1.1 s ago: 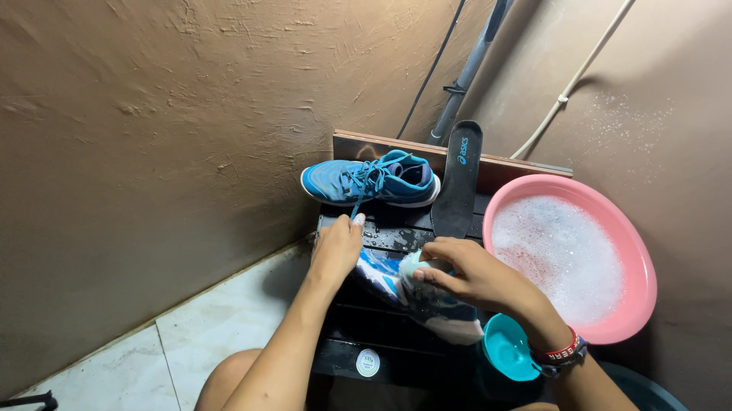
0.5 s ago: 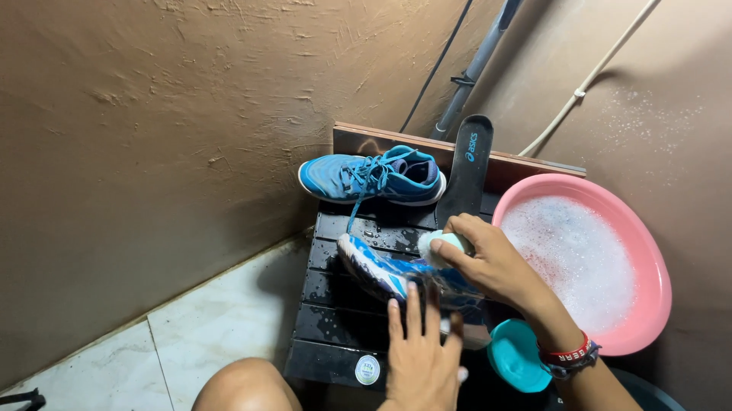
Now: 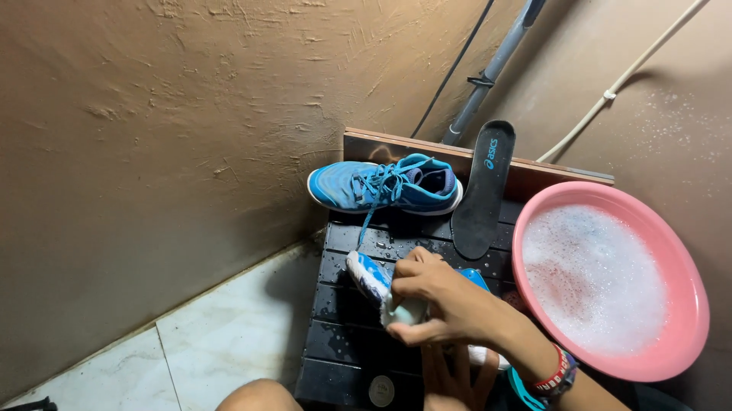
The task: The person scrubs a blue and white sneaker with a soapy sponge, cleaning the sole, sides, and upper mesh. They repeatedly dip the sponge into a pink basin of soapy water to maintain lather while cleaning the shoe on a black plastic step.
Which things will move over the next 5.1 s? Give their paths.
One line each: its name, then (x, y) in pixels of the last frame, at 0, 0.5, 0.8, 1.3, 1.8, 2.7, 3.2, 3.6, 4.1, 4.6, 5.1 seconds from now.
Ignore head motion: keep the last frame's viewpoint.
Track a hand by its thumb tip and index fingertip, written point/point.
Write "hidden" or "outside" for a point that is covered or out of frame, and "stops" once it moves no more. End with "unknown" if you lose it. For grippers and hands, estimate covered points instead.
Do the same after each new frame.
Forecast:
soapy blue and white sneaker: (426, 306) (426, 307) (425, 306) (425, 305) (425, 308) (431, 310) (427, 312) (429, 301) (431, 305) (402, 299) (401, 297)
pale green scrubbing sponge: (405, 311) (419, 316) (374, 284) (409, 314) (369, 266) (401, 287) (370, 268) (449, 259) (527, 319) (477, 327) (464, 308)
left hand: (481, 376)/(495, 347) (492, 361)/(505, 345) (512, 366)/(472, 324) (478, 374)/(504, 342) (502, 368)/(515, 333) (503, 341)/(511, 338) (514, 350)/(518, 328) (486, 368)/(501, 335) (433, 345)/(470, 303) (413, 334)/(441, 288) (397, 333)/(436, 287)
right hand: (388, 333)/(407, 316) (419, 345)/(423, 331) (356, 306)/(379, 289) (397, 337)/(411, 328) (348, 281)/(384, 272) (380, 289)/(421, 284) (354, 274)/(385, 272) (442, 255)/(454, 269) (519, 313)/(530, 324) (463, 328)/(479, 324) (450, 312)/(464, 303)

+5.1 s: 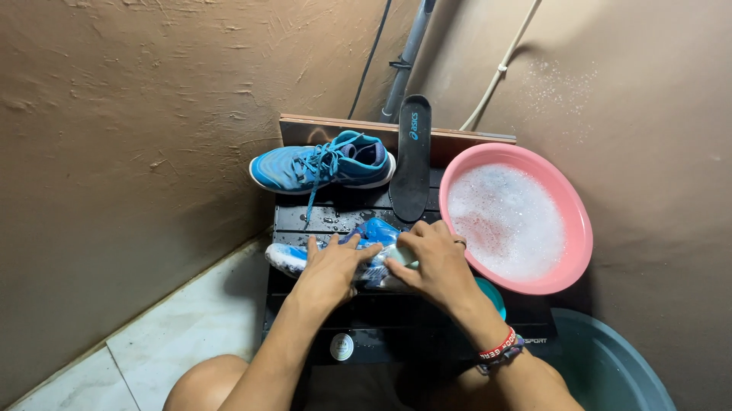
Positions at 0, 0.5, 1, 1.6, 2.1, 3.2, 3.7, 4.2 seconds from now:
pale green scrubbing sponge: (400, 258) (402, 278) (410, 272) (398, 277) (397, 282) (413, 279) (412, 283) (438, 249)
left hand: (347, 292)/(378, 247) (371, 300)/(383, 247) (383, 291)/(398, 242) (367, 294)/(399, 244) (365, 294)/(398, 244) (365, 296)/(390, 245) (369, 298)/(392, 242) (387, 308)/(398, 244)
right hand: (388, 263)/(401, 254) (385, 290)/(398, 281) (396, 277)/(407, 270) (384, 285)/(396, 276) (376, 295)/(391, 283) (394, 291)/(412, 281) (396, 293)/(414, 288) (425, 254)/(443, 253)

